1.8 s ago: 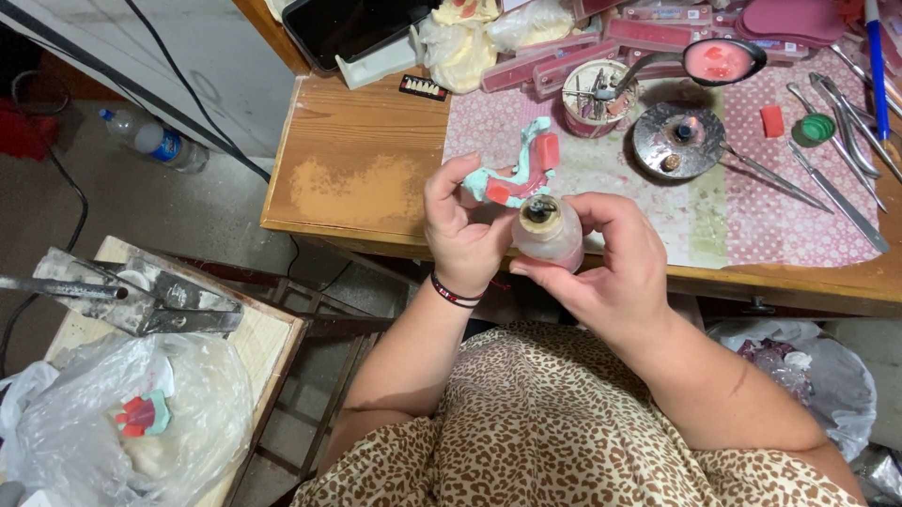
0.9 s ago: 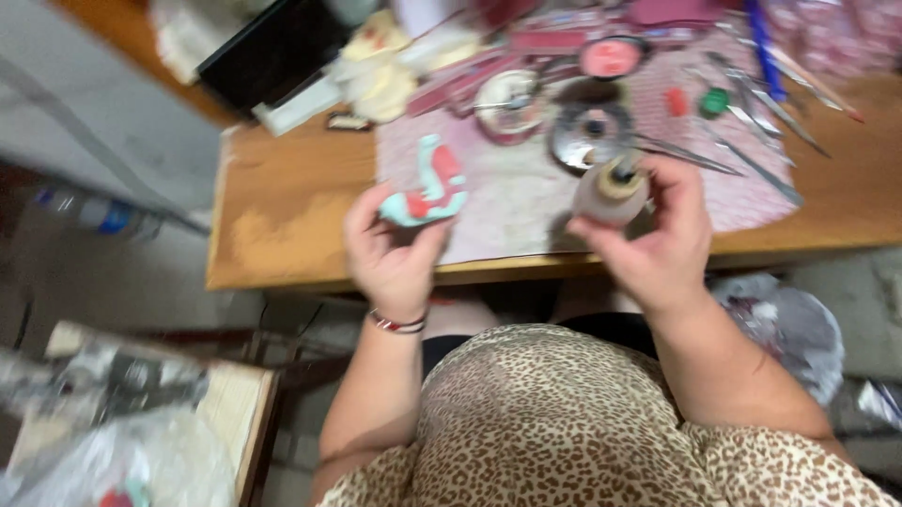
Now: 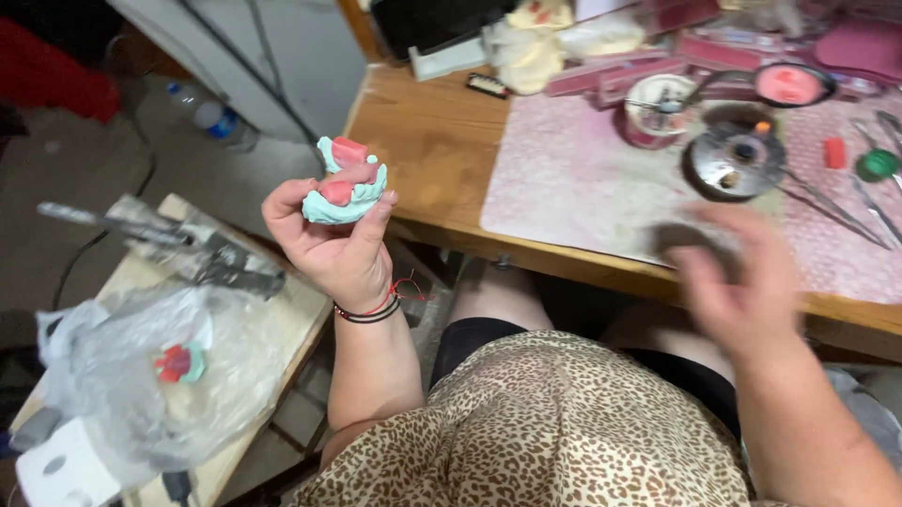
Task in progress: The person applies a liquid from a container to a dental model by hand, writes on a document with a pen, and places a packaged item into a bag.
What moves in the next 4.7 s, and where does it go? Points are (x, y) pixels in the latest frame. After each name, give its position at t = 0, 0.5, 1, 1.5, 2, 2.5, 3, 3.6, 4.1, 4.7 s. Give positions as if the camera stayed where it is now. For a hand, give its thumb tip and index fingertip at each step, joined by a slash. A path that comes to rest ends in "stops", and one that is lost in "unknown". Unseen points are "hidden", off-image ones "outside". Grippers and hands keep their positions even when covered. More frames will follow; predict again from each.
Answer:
teal dental model with red wax: (345, 186) (221, 284) (369, 137) (416, 137) (401, 145) (401, 146) (422, 135) (441, 176) (445, 190) (414, 153)
left hand: (390, 198)/(310, 190) (277, 293)/(183, 289) (379, 165)/(367, 111) (414, 135)/(401, 122) (364, 160)/(392, 149) (368, 159)/(393, 151) (430, 155)/(424, 113) (409, 154)/(450, 143) (440, 190)/(444, 149) (406, 159)/(397, 119)
right hand: (698, 245)/(713, 213) (342, 193)/(393, 112) (402, 224)/(395, 212) (468, 120)/(448, 111) (467, 138)/(416, 129) (471, 141)/(416, 131) (492, 104)/(451, 72) (448, 159)/(435, 134) (444, 171)/(436, 156) (436, 199)/(428, 150)

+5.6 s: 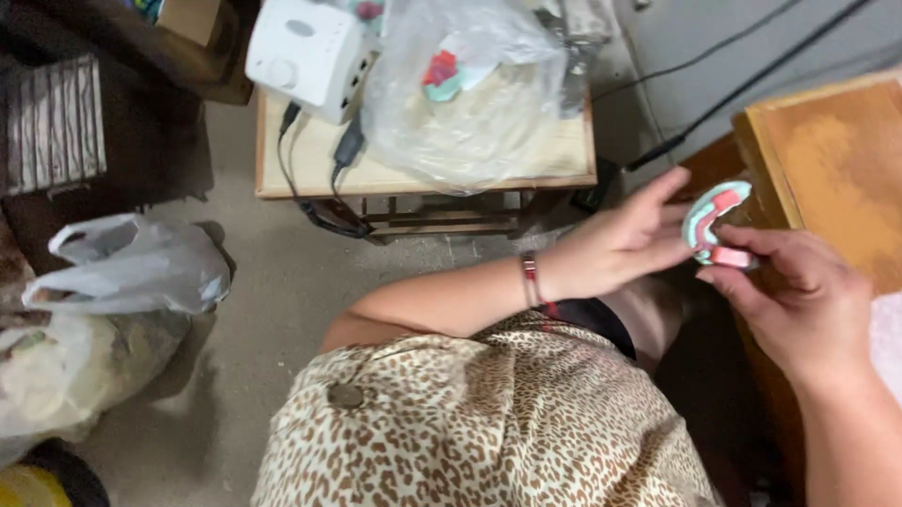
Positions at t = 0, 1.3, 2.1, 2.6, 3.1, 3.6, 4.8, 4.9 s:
teal dental model with red wax: (712, 225) (509, 110) (456, 126) (486, 49) (480, 85) stops
clear plastic bag: (462, 87) (475, 89) (456, 76) (464, 61) (473, 80) (459, 77) hidden hidden
left hand: (678, 248)/(685, 168) (463, 68)/(465, 79) (441, 53)/(429, 82) (430, 43)/(458, 20) (446, 104)/(457, 94) (448, 95)/(464, 84) outside (811, 505)/outside
right hand: (703, 270)/(725, 231) (502, 132)/(511, 109) (461, 142)/(472, 134) (499, 50)/(486, 44) (497, 66)/(490, 42) (504, 77)/(491, 33) outside outside

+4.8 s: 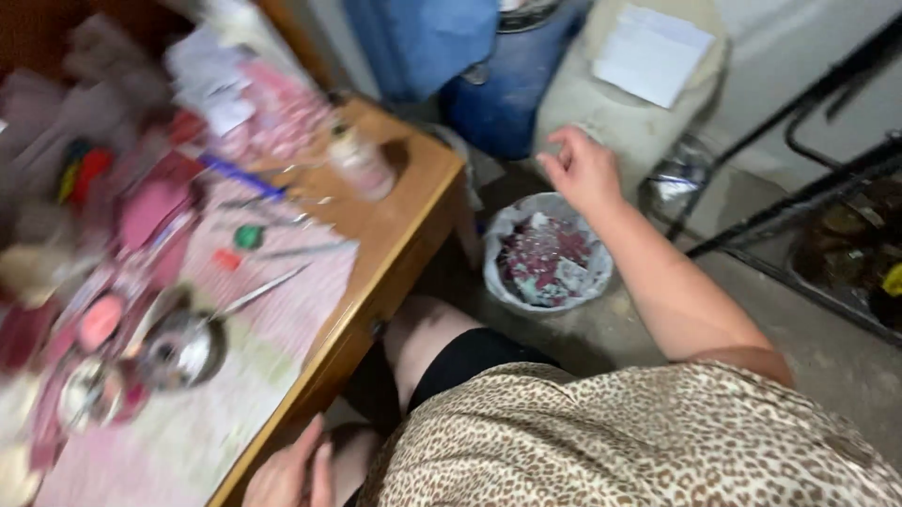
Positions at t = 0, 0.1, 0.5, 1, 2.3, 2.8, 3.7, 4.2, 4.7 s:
white sheet with handwritten table: (651, 54) (651, 54) (639, 54) (679, 60) (345, 400) (371, 391) outside outside outside
blue pen with white cap: (240, 176) (240, 176) (240, 176) (240, 176) hidden hidden outside (83, 464) outside
left hand: (324, 444)/(319, 417) (314, 425)/(312, 400) (305, 426)/(301, 404) (316, 386)/(316, 370) (333, 395)/(331, 401) (401, 437)/(366, 367) outside outside outside
right hand: (545, 156)/(552, 144) (589, 126)/(602, 115) (647, 83)/(650, 99) (687, 73)/(698, 74) unknown

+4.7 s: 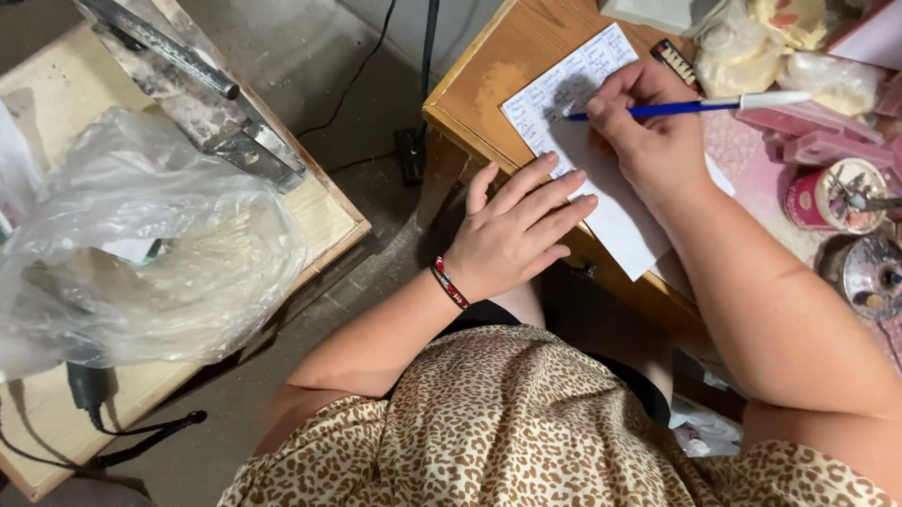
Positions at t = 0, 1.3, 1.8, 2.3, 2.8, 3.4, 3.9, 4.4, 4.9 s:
blue pen with white cap: (684, 107) (666, 149) (666, 148) (666, 150) (680, 149) (668, 156) stops
left hand: (567, 244)/(594, 202) (573, 205)/(592, 196) stops
right hand: (585, 107)/(598, 99) (571, 134)/(599, 140) (573, 132)/(601, 138) (574, 131)/(598, 137) (582, 132)/(608, 141) (574, 140)/(599, 147) (576, 137)/(600, 145) (579, 132)/(606, 140) (582, 128)/(608, 137)

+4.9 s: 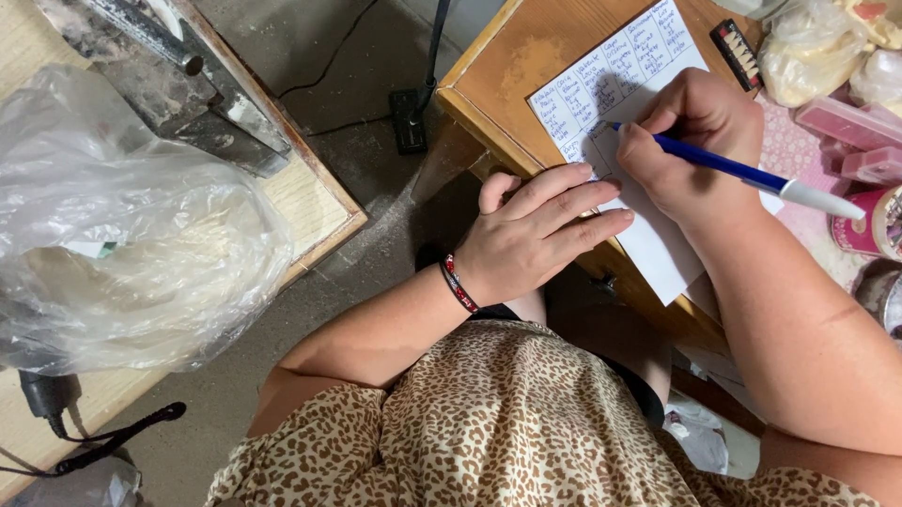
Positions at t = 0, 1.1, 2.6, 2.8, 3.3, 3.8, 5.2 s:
blue pen with white cap: (734, 169) (737, 176) (756, 179) (752, 180) (757, 181) (754, 182) (761, 198)
left hand: (603, 222)/(631, 215) (604, 223)/(631, 214) (604, 217)/(634, 215) (605, 218)/(633, 216) (606, 215)/(634, 217) (606, 217)/(632, 217) (627, 211)/(644, 199)
right hand: (623, 127)/(655, 142) (623, 134)/(653, 150) (629, 156)/(658, 168) (629, 153)/(657, 167) (630, 151)/(658, 166) (633, 148)/(662, 164) (636, 168)/(667, 173)

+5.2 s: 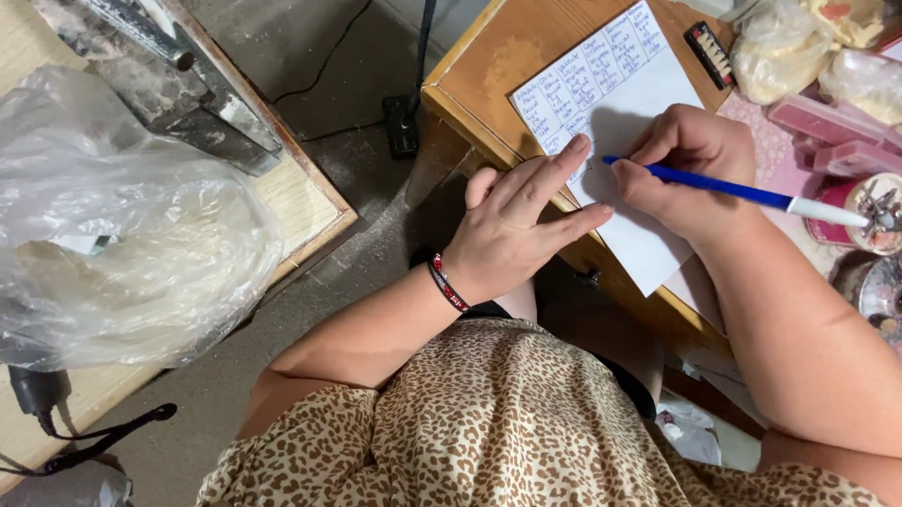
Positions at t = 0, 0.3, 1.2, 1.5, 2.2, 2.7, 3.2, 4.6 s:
white sheet with handwritten table: (623, 146) (623, 146) (623, 146) (623, 146) (623, 146) (623, 146) (605, 184) outside
blue pen with white cap: (733, 190) (726, 189) (727, 188) (730, 187) (707, 153) (754, 170) outside outside
left hand: (607, 205)/(621, 192) (607, 207)/(617, 190) (598, 206)/(623, 199) (589, 206)/(622, 200) (585, 209)/(616, 209) (590, 211)/(617, 213) (560, 225)/(580, 243) outside
right hand: (615, 164)/(644, 168) (609, 165)/(640, 174) (616, 156)/(644, 170) (618, 153)/(645, 168) (605, 126)/(639, 129) (633, 142)/(659, 160) (874, 325)/outside outside

